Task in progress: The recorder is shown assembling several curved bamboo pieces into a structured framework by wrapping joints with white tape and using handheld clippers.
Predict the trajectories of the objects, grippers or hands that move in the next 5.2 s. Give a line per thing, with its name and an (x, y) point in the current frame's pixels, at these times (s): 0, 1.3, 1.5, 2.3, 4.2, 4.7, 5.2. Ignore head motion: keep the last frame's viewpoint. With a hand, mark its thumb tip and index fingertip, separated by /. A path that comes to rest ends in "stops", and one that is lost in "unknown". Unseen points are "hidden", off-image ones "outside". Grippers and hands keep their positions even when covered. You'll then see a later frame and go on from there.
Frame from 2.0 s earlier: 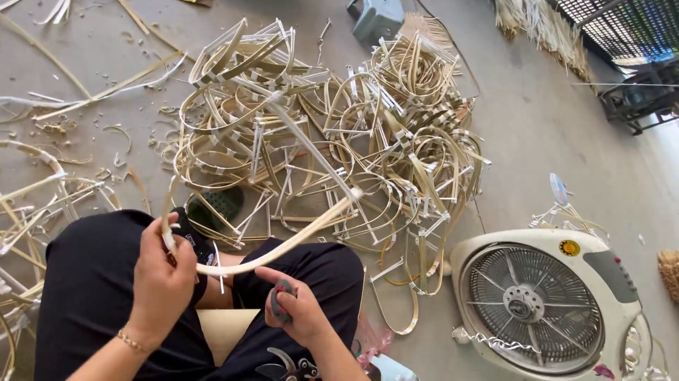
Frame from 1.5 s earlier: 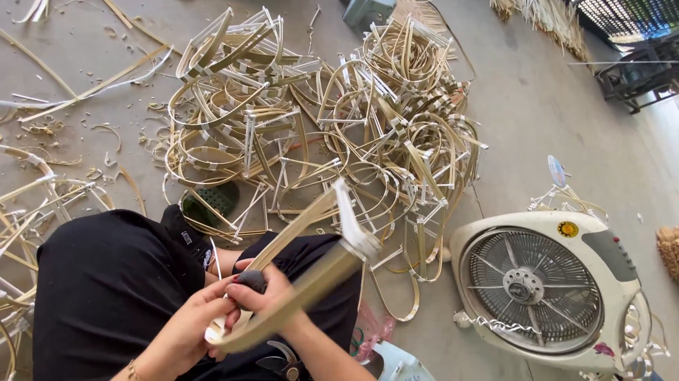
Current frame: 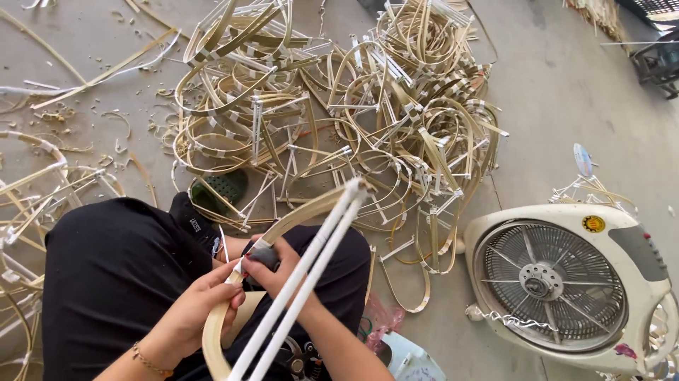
U-shaped bamboo frame with white crossbar: (274, 288) (270, 286) (248, 257) (238, 297) (239, 297) hidden hidden
dark grey cloth wad: (263, 258) (379, 261) (390, 262) hidden hidden hidden hidden
left hand: (237, 285)/(249, 262) (216, 249)/(224, 232) (185, 215)/(191, 179) (205, 254)/(226, 226) (183, 259)/(206, 254) (59, 281)/(31, 244) (135, 290)/(98, 265)
right hand: (251, 254)/(258, 239) (329, 229)/(330, 217) (383, 258)/(387, 252) (211, 260)/(214, 249) (312, 242)/(291, 229) (293, 201)/(295, 194) (290, 191)/(295, 187)

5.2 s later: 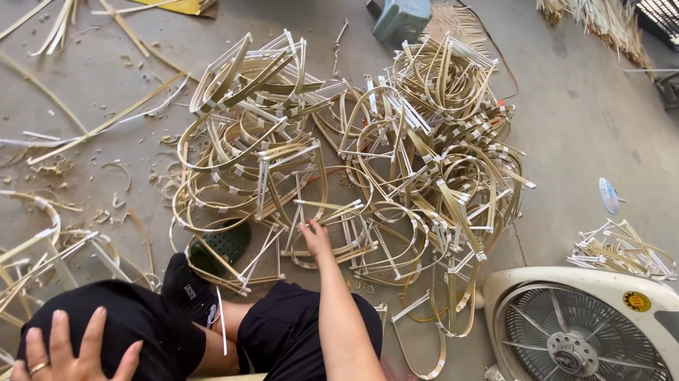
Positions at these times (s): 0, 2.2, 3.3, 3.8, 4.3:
U-shaped bamboo frame with white crossbar: (333, 224) outside outside outside outside
left hand: (135, 343)/(97, 316) (185, 298)/(197, 290) outside outside (213, 322)/(234, 287)

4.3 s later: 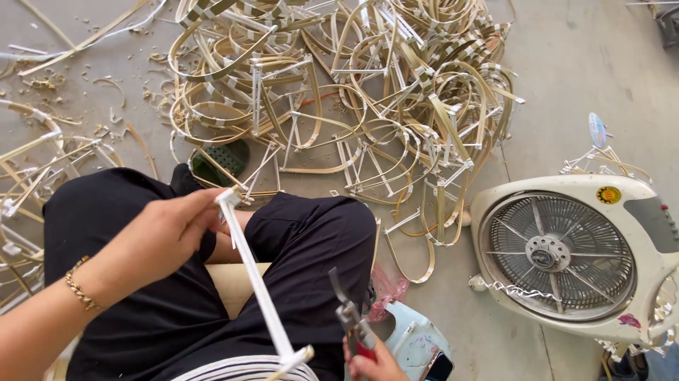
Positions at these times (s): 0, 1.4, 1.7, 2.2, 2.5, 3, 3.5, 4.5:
U-shaped bamboo frame with white crossbar: (202, 307) (253, 329) (238, 305) (278, 236) (323, 197) (227, 189) (242, 220) (282, 231)
dark grey cloth wad: hidden (369, 284) (369, 284) (369, 284) (369, 284) (369, 284) (369, 273) (249, 242)
red-handled clippers: (353, 323) (318, 315) (324, 308) (305, 341) stops
left hand: (214, 221)/(231, 192) (284, 293)/(297, 299) (266, 247)/(276, 249) (229, 174)/(232, 169) (240, 243)/(234, 194) (213, 234)/(221, 223) (240, 266)/(251, 250) (218, 247)/(237, 254)
right hand: (354, 369)/(346, 336) (318, 344)/(316, 309) (323, 337)/(326, 310) (317, 294)/(323, 253) (340, 245)/(339, 226) (373, 272)/(377, 266) (356, 288)/(364, 280) (250, 260)/(240, 243)

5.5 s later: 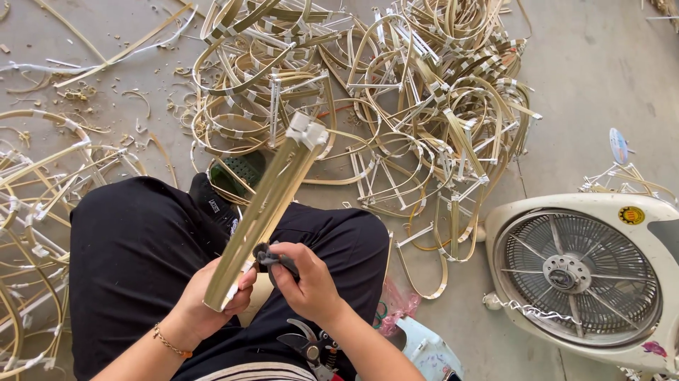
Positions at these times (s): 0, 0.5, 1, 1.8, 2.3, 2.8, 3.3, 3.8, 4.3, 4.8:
U-shaped bamboo frame with white crossbar: (265, 212) (285, 232) (280, 233) (236, 231) (249, 238) (291, 241) (253, 180) (307, 222) (302, 266) (276, 240)
dark grey cloth wad: (276, 261) (294, 242) (309, 225) (325, 215) (327, 210) (267, 240) (293, 252) (269, 243) (267, 246) (310, 195)
left hand: (241, 260)/(252, 263) (240, 259)/(261, 263) (236, 264)/(255, 264) (219, 277)/(229, 275) (220, 276)/(237, 271) (235, 271)/(251, 255) (195, 223)/(190, 199) (224, 281)/(207, 241) (244, 273)/(256, 248) (232, 283)/(247, 265)
right hand: (276, 266)/(274, 248) (276, 268)/(262, 249) (292, 243)/(278, 228) (318, 225)/(324, 197) (318, 213)/(332, 203) (260, 237)/(271, 220) (285, 246)/(272, 233) (276, 242)/(263, 236) (258, 243)/(268, 218) (287, 207)/(295, 193)

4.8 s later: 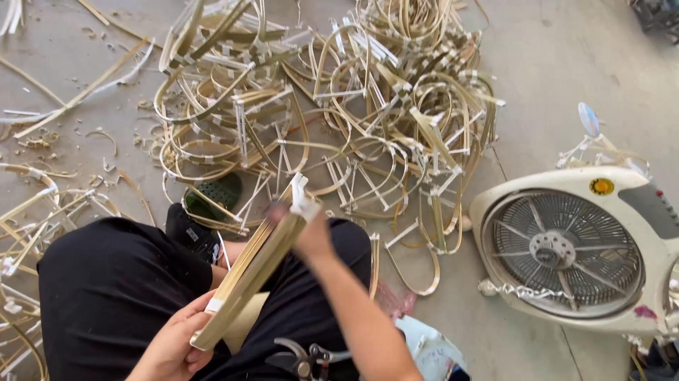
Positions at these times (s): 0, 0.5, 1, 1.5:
U-shaped bamboo frame with white crossbar: (258, 262) (272, 279) (249, 311) (256, 292)
dark grey cloth wad: (278, 214) (269, 249) (255, 248) (245, 252)
left hand: (217, 313)/(232, 292) (221, 316)/(232, 291) (222, 298)/(235, 276) (228, 292)/(238, 270)
right hand: (263, 228)/(271, 212) (267, 226)/(274, 211) (244, 255)/(254, 251) (237, 254)/(242, 246)

